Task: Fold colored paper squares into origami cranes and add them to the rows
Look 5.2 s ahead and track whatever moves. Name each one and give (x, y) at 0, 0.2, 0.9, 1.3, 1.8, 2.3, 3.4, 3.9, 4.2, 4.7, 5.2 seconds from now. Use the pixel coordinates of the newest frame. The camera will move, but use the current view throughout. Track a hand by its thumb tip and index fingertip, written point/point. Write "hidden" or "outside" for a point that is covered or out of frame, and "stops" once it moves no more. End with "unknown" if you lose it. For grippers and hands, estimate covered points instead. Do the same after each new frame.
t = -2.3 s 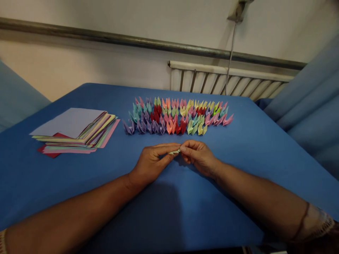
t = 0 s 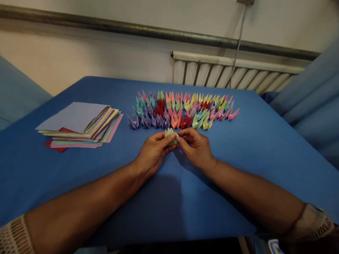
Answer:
right hand: (178, 139)/(178, 137) (179, 138)/(177, 139) (179, 141)/(176, 139) (179, 140)/(178, 141) (180, 139)/(178, 140) (181, 139)/(179, 141) (180, 142)/(179, 145) (179, 141)/(179, 144) (178, 141)/(180, 142) stops

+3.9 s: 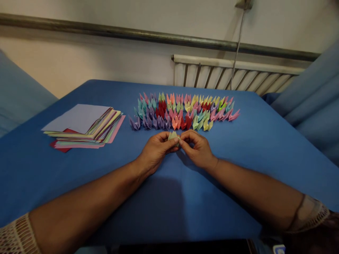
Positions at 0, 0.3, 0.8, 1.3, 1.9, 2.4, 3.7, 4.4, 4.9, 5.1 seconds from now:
light green origami crane: (173, 139) (174, 138) (175, 137) (175, 138) (175, 139) (177, 140) (175, 135) (182, 138) (179, 138) (179, 139)
right hand: (180, 142)/(180, 144) (179, 141)/(181, 142) (179, 140)/(181, 139) (183, 136)/(181, 141) (184, 133)/(182, 139) (182, 136)/(184, 140) (183, 138)/(186, 134) (185, 136)/(185, 137) (183, 138)/(185, 139) (182, 139)/(184, 139)

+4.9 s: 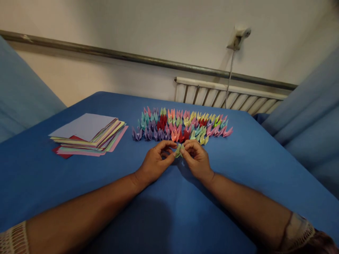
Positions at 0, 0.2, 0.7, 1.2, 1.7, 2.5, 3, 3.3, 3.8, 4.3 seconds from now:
light green origami crane: (179, 150) (179, 151) (177, 153) (176, 154) (175, 156) (176, 155) (176, 156) stops
left hand: (177, 154)/(177, 146) (179, 154)/(178, 148) (177, 155)/(177, 153) (176, 156)/(176, 154) (176, 153)/(174, 154) (175, 156)/(174, 158) (171, 157)/(173, 157) (169, 158)/(169, 160) (170, 157)/(170, 159) (175, 150)/(177, 150)
right hand: (182, 150)/(184, 152) (182, 151)/(183, 152) (180, 153)/(182, 154) (180, 153)/(182, 154) (179, 154)/(183, 155) (177, 157)/(178, 156) (181, 157)/(183, 162) (183, 160)/(183, 161) (181, 158)/(181, 160) (179, 158)/(180, 153)

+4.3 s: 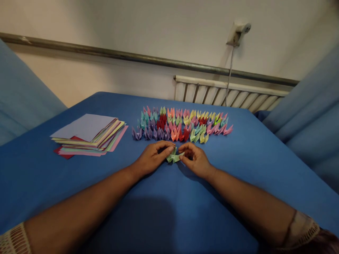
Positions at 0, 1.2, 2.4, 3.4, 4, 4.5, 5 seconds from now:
light green origami crane: (174, 157) (174, 163) (183, 159) (215, 136) (214, 136) (213, 136) (219, 136)
left hand: (174, 149)/(177, 149) (174, 155)/(172, 158) (174, 146)/(179, 145) (175, 152)/(177, 151) (174, 153)/(177, 151) (175, 152)/(177, 150) (176, 155)/(179, 153)
right hand: (179, 157)/(180, 152) (178, 154)/(177, 158) (189, 152)/(189, 155) (217, 135)/(216, 136) (218, 134)/(216, 135) (217, 135)/(217, 133) (215, 138)/(211, 141)

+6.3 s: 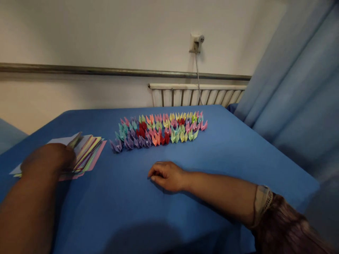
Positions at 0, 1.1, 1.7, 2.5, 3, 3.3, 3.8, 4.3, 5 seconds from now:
lavender paper square: hidden (66, 120) (163, 159) (160, 151) (166, 164) (167, 160) (166, 157) (165, 157) (169, 179)
right hand: (152, 180)/(149, 180) (151, 179)/(148, 179) (172, 153)/(176, 154) (181, 144)/(177, 147) (175, 151)/(175, 151) (178, 148)/(177, 148) (178, 147)/(178, 149) (179, 146)/(177, 150) (177, 166)/(181, 168)

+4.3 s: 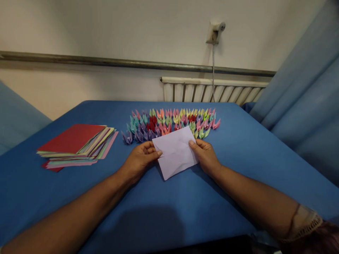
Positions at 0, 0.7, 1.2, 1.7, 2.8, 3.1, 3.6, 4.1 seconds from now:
lavender paper square: (175, 152) (177, 174) (178, 174) (178, 173) (179, 160) stops
left hand: (165, 153)/(162, 145) (158, 159)/(162, 154) (164, 190)/(173, 183) unknown
right hand: (189, 142)/(187, 146) (185, 163)/(189, 165) (185, 183)/(178, 165) (188, 204)/(175, 173) (195, 168)/(194, 159) (197, 168)/(195, 160) (185, 163)/(186, 154) (185, 163)/(188, 155)

